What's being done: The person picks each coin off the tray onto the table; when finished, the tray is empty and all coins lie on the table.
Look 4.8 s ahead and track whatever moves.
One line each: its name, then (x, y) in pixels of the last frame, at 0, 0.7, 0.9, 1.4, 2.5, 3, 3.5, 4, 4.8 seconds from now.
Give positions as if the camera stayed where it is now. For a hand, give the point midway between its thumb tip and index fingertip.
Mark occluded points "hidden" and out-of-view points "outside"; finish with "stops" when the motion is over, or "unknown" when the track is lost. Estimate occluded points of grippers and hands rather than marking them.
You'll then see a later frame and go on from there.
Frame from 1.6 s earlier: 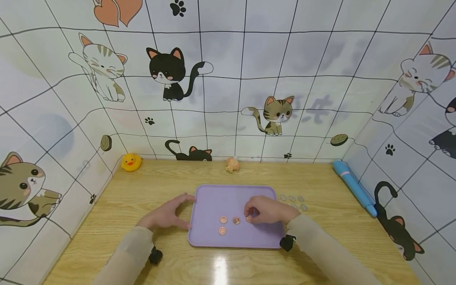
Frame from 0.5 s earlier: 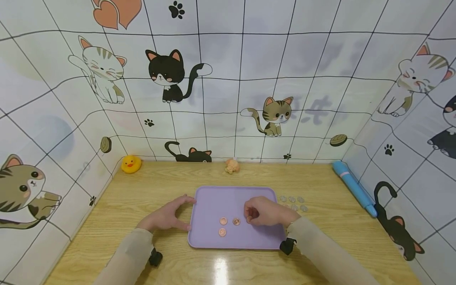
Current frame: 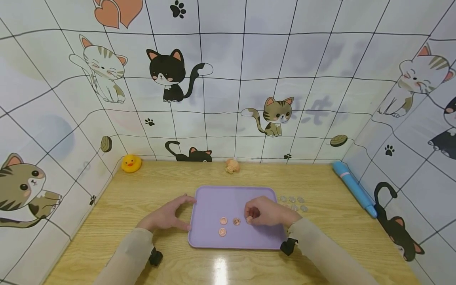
copper coin: (249, 219) (251, 219) (252, 217) (262, 213) (289, 211) (288, 215) stops
right hand: (252, 221) (252, 221) (253, 219) (263, 214) (293, 211) (293, 215) stops

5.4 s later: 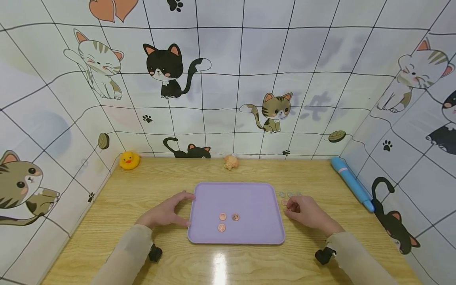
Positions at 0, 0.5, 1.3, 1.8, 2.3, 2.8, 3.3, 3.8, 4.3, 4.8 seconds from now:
right hand: (289, 211) (284, 205) (255, 208) (241, 217) stops

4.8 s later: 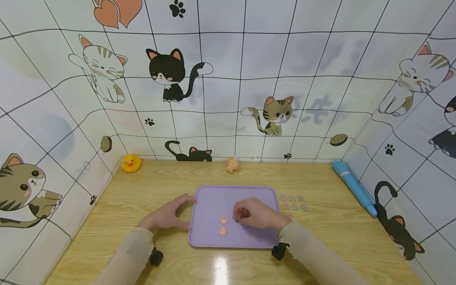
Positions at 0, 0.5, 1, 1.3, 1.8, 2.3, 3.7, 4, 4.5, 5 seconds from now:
dark copper coin: (237, 221) (240, 219) (248, 216) (258, 214) (276, 211) (289, 213) (297, 215) stops
right hand: (240, 221) (243, 221) (250, 217) (259, 214) (278, 212) (292, 212) (301, 215) stops

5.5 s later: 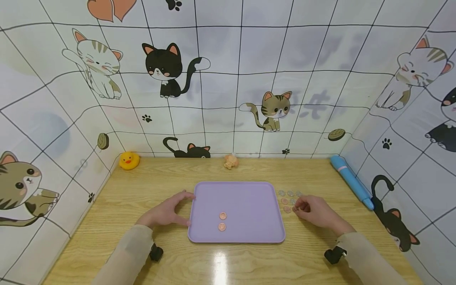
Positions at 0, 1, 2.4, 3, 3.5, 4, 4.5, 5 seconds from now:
right hand: (298, 211) (296, 206) (232, 213) (225, 218) (226, 219) (229, 218) (227, 217) (231, 215)

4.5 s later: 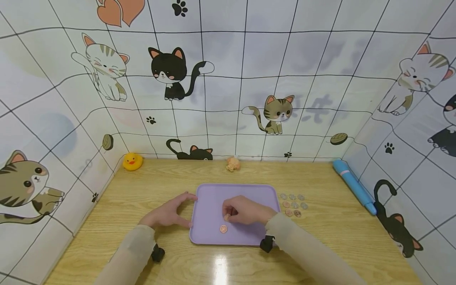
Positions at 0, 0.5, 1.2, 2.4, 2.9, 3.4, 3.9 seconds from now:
copper coin: (227, 218) (231, 215) (247, 211) (288, 209) (300, 211) (307, 213) (308, 214)
right hand: (229, 219) (233, 217) (248, 213) (290, 209) (301, 211) (309, 212) (310, 214)

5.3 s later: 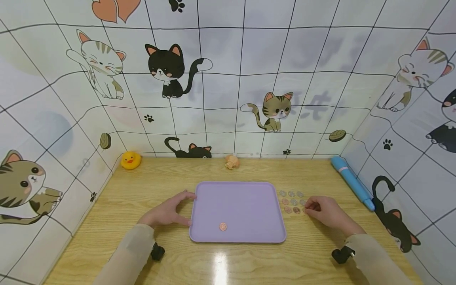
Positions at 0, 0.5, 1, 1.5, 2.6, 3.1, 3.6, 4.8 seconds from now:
copper coin: (223, 226) (223, 226) (223, 226) (223, 226) (222, 227) (222, 226) (224, 225) (237, 217)
right hand: (308, 210) (305, 205) (278, 202) (249, 211) (224, 228) (226, 227) (227, 226) (239, 219)

